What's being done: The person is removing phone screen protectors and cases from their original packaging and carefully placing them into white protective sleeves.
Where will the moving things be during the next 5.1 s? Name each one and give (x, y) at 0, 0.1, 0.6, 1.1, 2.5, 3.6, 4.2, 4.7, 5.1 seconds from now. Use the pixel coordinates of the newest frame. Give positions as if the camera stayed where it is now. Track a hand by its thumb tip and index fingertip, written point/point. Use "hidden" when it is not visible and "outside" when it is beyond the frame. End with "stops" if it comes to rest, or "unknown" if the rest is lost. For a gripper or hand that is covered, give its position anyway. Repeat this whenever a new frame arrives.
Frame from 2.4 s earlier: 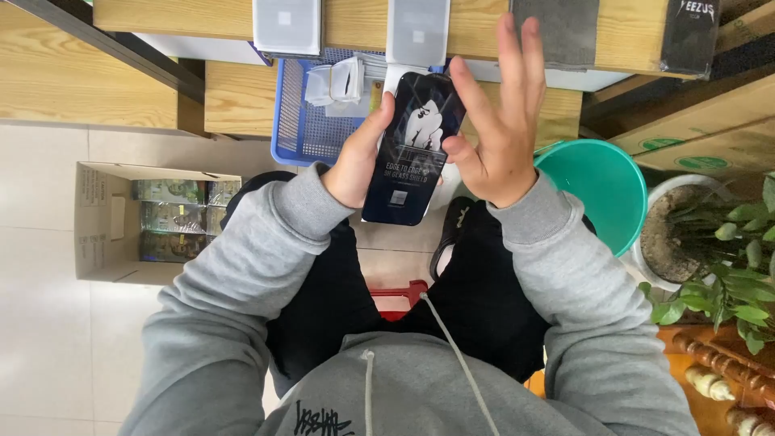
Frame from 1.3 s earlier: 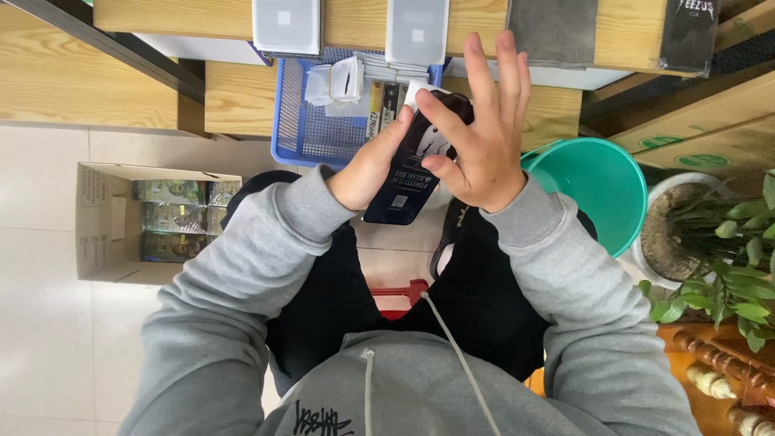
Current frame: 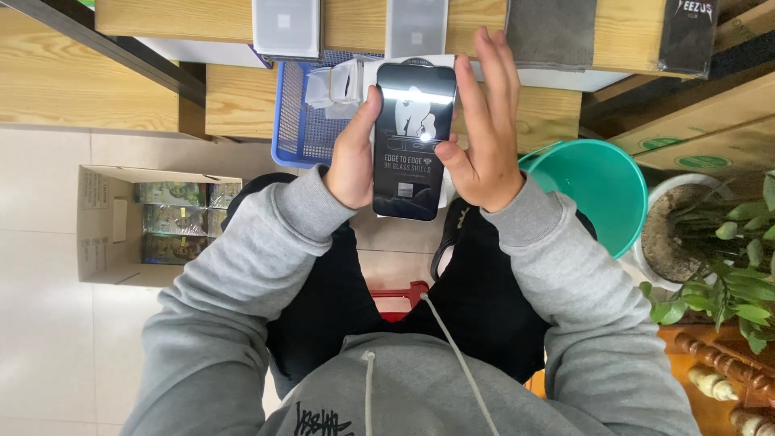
black gorilla-print screen protector: (413, 140) (413, 140) (371, 103) (321, 75) (333, 87) (417, 167) (423, 150) (438, 145) (488, 135)
white protective sleeve: (419, 133) (419, 133) (389, 115) (343, 93) (343, 96) (398, 147) (413, 133) (415, 129) (396, 127)
left hand: (375, 87)/(434, 91) (374, 89)/(437, 97) (318, 58)/(415, 64) (256, 41)/(327, 4) (264, 46)/(313, 10) (426, 138)/(433, 67) (448, 164)/(425, 57) (448, 157)/(428, 60) (423, 119)/(402, 45)
right hand: (446, 150)/(460, 63) (443, 153)/(460, 63) (433, 184)/(409, 106) (427, 214)/(392, 149) (422, 204)/(398, 142) (444, 177)/(414, 116) (459, 143)/(441, 73) (467, 123)/(437, 84) (553, 76)/(453, 69)

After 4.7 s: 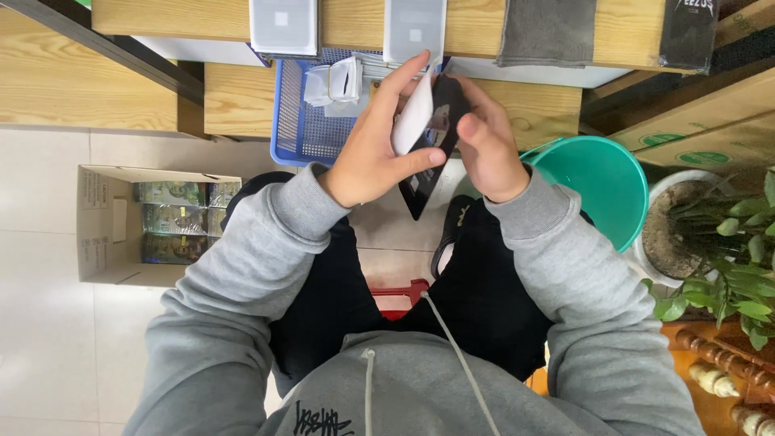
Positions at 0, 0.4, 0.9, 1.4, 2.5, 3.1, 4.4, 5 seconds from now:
black gorilla-print screen protector: (435, 142) (485, 131) (478, 130) (478, 127) (475, 129) (528, 90) (499, 85) (500, 82)
white protective sleeve: (412, 126) (392, 124) (392, 125) (391, 128) (399, 138) (408, 117) (392, 99) (390, 106)
left hand: (445, 154)/(424, 56) (419, 115)/(398, 41) (423, 113)/(400, 44) (421, 111)/(402, 48) (405, 103)/(421, 111) (413, 109)/(380, 137) (376, 105)/(405, 88) (383, 114)/(409, 93)
right hand: (464, 119)/(434, 81) (550, 70)/(449, 65) (539, 82)/(458, 59) (541, 68)/(464, 51) (537, 77)/(458, 52) (616, 58)/(566, 12) (592, 64)/(548, 29) (578, 75)/(565, 34)

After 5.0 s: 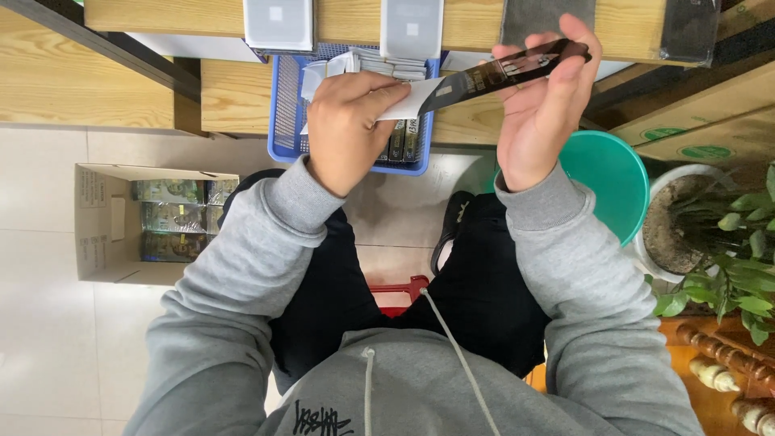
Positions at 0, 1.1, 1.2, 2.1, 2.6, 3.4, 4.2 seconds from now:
white protective sleeve: (387, 101) (409, 142) (409, 146) (367, 106) (396, 103) (418, 155) (369, 115)
left hand: (380, 109)/(406, 88) (401, 87)/(407, 124) (402, 88)/(408, 125) (307, 33)/(304, 86) (379, 75)/(389, 87) (436, 115)/(421, 128) (311, 32)/(352, 59)
right hand: (578, 68)/(565, 25) (431, 111)/(436, 90) (432, 110)/(437, 96) (380, 178)/(394, 208) (392, 165)/(386, 167) (441, 93)/(445, 115) (384, 168)/(377, 179)

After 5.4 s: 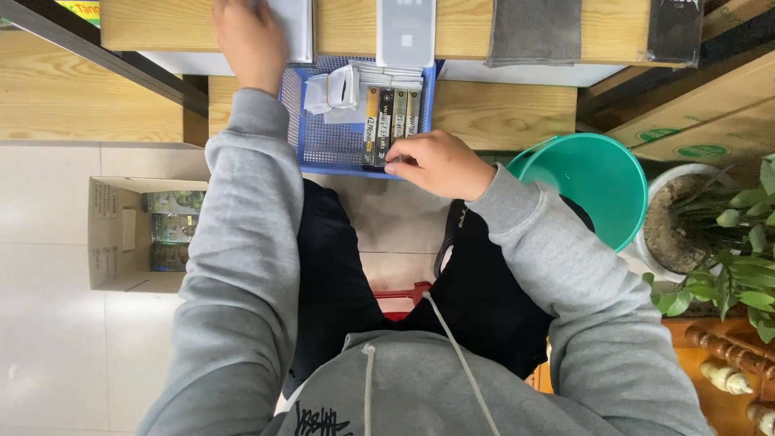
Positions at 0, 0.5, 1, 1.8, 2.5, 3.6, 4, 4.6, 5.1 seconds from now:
black gorilla-print screen protector: hidden hidden hidden hidden hidden hidden (392, 86) (386, 50) (402, 54)
white protective sleeve: (406, 28) (406, 28) (408, 15) (406, 16) (399, 39) (368, 97) (378, 92) (378, 80) (393, 98)
left hand: (255, 12)/(258, 10) (312, 2)/outside (417, 55)/(398, 16) (422, 71)/(413, 39) (387, 26)/outside (330, 53)/(426, 90) (373, 79)/(425, 87) (373, 77)/(423, 97) (387, 84)/(411, 76)
right hand: (390, 168)/(390, 164) (393, 165)/(392, 155) (431, 47)/(443, 39) (428, 44)/(430, 41) (421, 76)/(422, 81) (377, 163)/(370, 161) (383, 155)/(375, 148) (388, 147)/(377, 138) (471, 72)/(445, 47)

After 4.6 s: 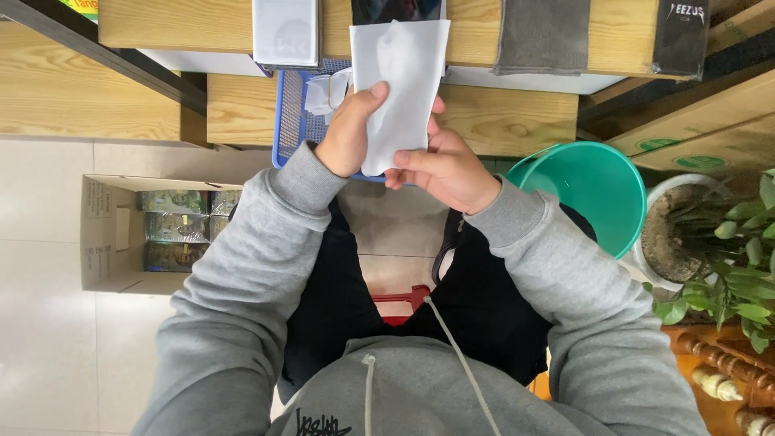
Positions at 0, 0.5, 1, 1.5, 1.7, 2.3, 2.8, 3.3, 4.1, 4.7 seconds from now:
black gorilla-print screen protector: (397, 58) (414, 63) (470, 124) (512, 101) (538, 83) (529, 86) (459, 137) (444, 160) (374, 107) (388, 96)
white protective sleeve: (397, 96) (411, 114) (448, 166) (451, 181) (448, 183) (442, 175) (446, 177) (435, 183) (375, 117) (380, 96)
left hand: (386, 86)/(433, 107) (398, 93)/(421, 84) (452, 159)/(458, 159) (455, 170)/(463, 174) (455, 178)/(462, 178) (445, 152)/(463, 158) (430, 121)/(468, 130) (417, 112)/(484, 137) (310, 46)/(384, 30) (341, 63)/(434, 77)
right hand: (396, 156)/(384, 146) (484, 84)/(456, 56) (515, 101)/(474, 41) (592, 46)/(527, 20) (632, 31)/(562, 16) (619, 28)/(545, 16) (525, 54)/(461, 54) (485, 89)/(433, 78) (427, 110)/(397, 132) (421, 119)/(385, 137)

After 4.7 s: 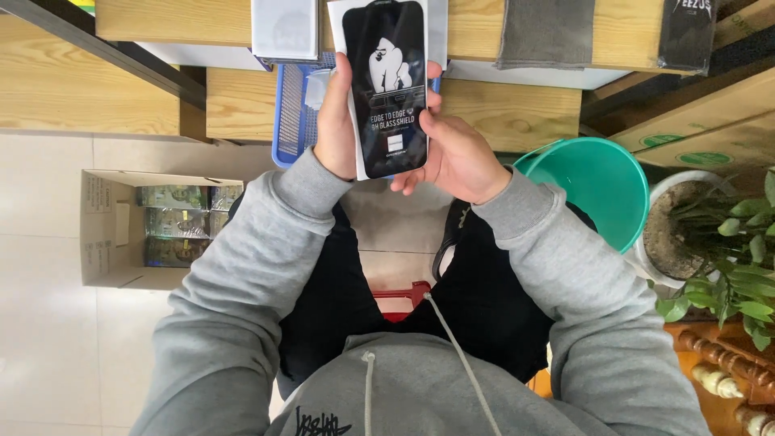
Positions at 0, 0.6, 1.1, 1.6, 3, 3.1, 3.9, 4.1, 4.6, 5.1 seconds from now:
black gorilla-print screen protector: (387, 90) (416, 128) (412, 133) (386, 107) (412, 132) (412, 137) (392, 110) (404, 123) (409, 130) (394, 113)
white protective sleeve: (380, 90) (414, 122) (408, 125) (382, 101) (406, 124) (409, 128) (387, 105) (400, 116) (406, 123) (391, 107)
left hand: (340, 56)/(434, 70) (381, 81)/(446, 95) (378, 79)/(444, 93) (343, 55)/(410, 59) (387, 78)/(440, 105) (392, 85)/(445, 107) (354, 57)/(417, 63) (368, 65)/(437, 57) (386, 79)/(448, 107) (354, 60)/(423, 69)
right hand: (421, 113)/(384, 132) (454, 102)/(454, 38) (445, 124)/(427, 58) (405, 208)/(364, 146) (448, 147)/(406, 91) (459, 133)/(425, 68) (391, 202)/(356, 147) (417, 166)/(384, 104) (445, 143)/(436, 59) (382, 209)/(349, 155)

